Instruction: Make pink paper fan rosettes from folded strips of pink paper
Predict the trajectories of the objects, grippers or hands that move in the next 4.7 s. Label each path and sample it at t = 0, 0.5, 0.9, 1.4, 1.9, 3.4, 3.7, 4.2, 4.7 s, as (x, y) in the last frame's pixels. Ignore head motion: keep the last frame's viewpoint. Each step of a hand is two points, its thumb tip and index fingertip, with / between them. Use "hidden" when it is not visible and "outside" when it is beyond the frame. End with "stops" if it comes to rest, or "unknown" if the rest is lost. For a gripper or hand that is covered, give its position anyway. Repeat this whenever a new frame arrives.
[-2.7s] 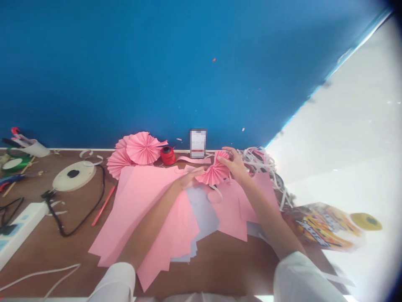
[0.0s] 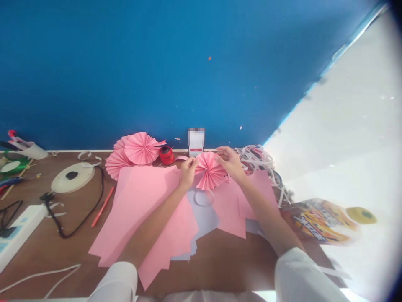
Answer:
pink pleated paper rosette: (209, 170) (213, 182) (209, 173) (207, 177) (209, 177) (204, 156) stops
left hand: (199, 160)/(197, 167) (207, 168)/(204, 169) (199, 160)/(197, 163) (200, 164)/(200, 165) (201, 166)/(197, 166) (202, 166)/(203, 167) (200, 166)/(201, 167) stops
right hand: (216, 157)/(217, 151) (212, 164)/(210, 155) (216, 159)/(216, 150) (213, 165)/(209, 160) (215, 164)/(212, 163) (215, 165)/(209, 167) (217, 164)/(211, 166) (217, 163)/(212, 165) (219, 161)/(214, 164)

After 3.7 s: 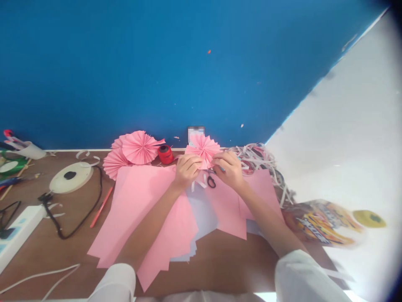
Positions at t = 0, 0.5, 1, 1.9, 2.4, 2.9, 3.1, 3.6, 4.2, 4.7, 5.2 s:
pink pleated paper rosette: (202, 151) (203, 152) (203, 152) (207, 164) stops
left hand: (199, 165)/(201, 167) (199, 165)/(201, 166) (199, 164)/(199, 165) (201, 164)/(203, 164) (201, 164)/(204, 164) (199, 161)/(203, 161) (198, 160)/(201, 160) (194, 159)/(201, 158) (204, 166)/(205, 165) (200, 160)/(203, 162) (201, 161)/(203, 161)
right hand: (217, 163)/(211, 166) (217, 163)/(212, 165) (219, 161)/(214, 163) (210, 169)/(204, 162) (211, 165)/(209, 167) (213, 163)/(208, 164) (213, 161)/(208, 161) (212, 163)/(207, 156) (211, 165)/(207, 166) (216, 162)/(209, 162) (218, 160)/(211, 159)

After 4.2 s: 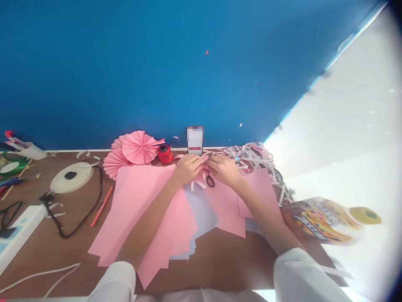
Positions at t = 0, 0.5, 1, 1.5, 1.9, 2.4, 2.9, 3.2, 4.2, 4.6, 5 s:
pink pleated paper rosette: (205, 162) (206, 163) (205, 162) (202, 162) (204, 164) (207, 168) (210, 176) (211, 182) (210, 181) (209, 179) (212, 174)
left hand: (203, 165)/(204, 164) (199, 160)/(202, 162) (201, 160)/(202, 160) (199, 160)/(200, 157) (207, 168)/(201, 168) (209, 170)/(204, 163) (207, 170)/(201, 163) (207, 172)/(204, 164) (202, 167)/(200, 165) (201, 164)/(199, 163) (203, 162)/(201, 159)
right hand: (210, 165)/(206, 166) (215, 161)/(208, 162) (217, 159)/(210, 159) (213, 161)/(205, 156) (217, 160)/(207, 154) (220, 160)/(211, 154) (218, 165)/(216, 167) (218, 170)/(218, 169) (215, 164)/(216, 164) (215, 162)/(214, 160) (215, 157)/(215, 151)

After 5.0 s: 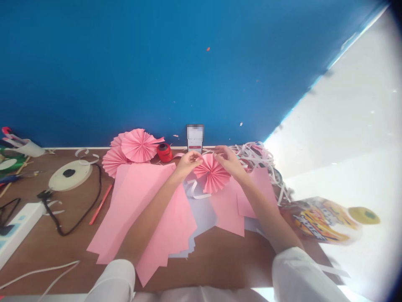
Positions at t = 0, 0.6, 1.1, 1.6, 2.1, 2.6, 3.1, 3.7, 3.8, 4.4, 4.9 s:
pink pleated paper rosette: (211, 173) (205, 168) (204, 161) (203, 158) (199, 155) (201, 156) (198, 166) (203, 168) (202, 166) (201, 155) (200, 169)
left hand: (203, 161)/(200, 157) (198, 156)/(196, 157) (201, 161)/(195, 157) (200, 158)/(193, 150) (196, 156)/(186, 149) (199, 158)/(191, 148) (195, 164)/(198, 159) (201, 167)/(203, 157) (201, 166)/(203, 156) (194, 155)/(198, 154) (202, 163)/(206, 160)
right hand: (214, 156)/(214, 150) (209, 159)/(214, 146) (211, 159)/(215, 147) (208, 159)/(212, 150) (204, 165)/(210, 148) (210, 166)/(218, 143) (211, 160)/(213, 150) (207, 161)/(209, 147) (206, 163)/(208, 145) (213, 159)/(221, 142) (205, 169)/(203, 161)

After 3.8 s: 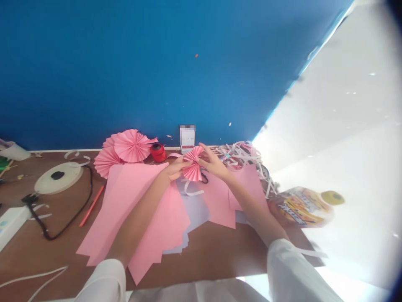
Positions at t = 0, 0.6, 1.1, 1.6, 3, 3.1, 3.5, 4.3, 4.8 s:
pink pleated paper rosette: (193, 163) (193, 153) (191, 166) (197, 174) (188, 192) (189, 193) (187, 184) stops
narrow pink paper strip: (175, 155) (175, 155) (175, 155) (175, 155) (175, 155) (175, 155) (189, 157) (194, 156) (193, 159)
left hand: (193, 163)/(195, 155) (187, 153)/(190, 152) (194, 160)/(198, 158) (199, 181)/(203, 169) (186, 193)/(192, 189) (188, 191)/(194, 187) (181, 159)/(188, 155) (192, 156)/(193, 155) (195, 162)/(198, 153)
right hand: (197, 160)/(200, 144) (205, 156)/(211, 140) (197, 166)/(195, 159) (203, 170)/(201, 170) (245, 157)/(243, 152) (246, 154)/(243, 149) (246, 153)/(244, 148) (198, 161)/(198, 148) (199, 159)/(199, 163)

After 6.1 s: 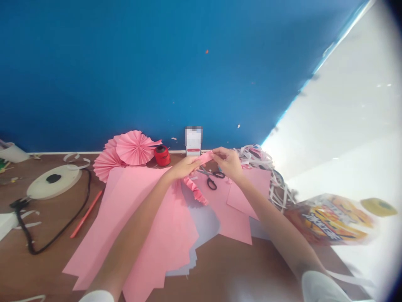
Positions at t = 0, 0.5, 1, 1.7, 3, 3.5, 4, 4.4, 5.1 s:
left hand: (205, 160)/(203, 167) (205, 162)/(204, 170) (204, 161)/(205, 167) (204, 167)/(201, 173) (201, 164)/(203, 159) (209, 163)/(207, 166) (211, 160)/(210, 166) (210, 164)/(206, 170) (203, 169)/(203, 172)
right hand: (212, 154)/(210, 156) (214, 154)/(211, 158) (213, 154)/(210, 155) (220, 157)/(210, 159) (214, 156)/(213, 158) (211, 158)/(211, 158) stops

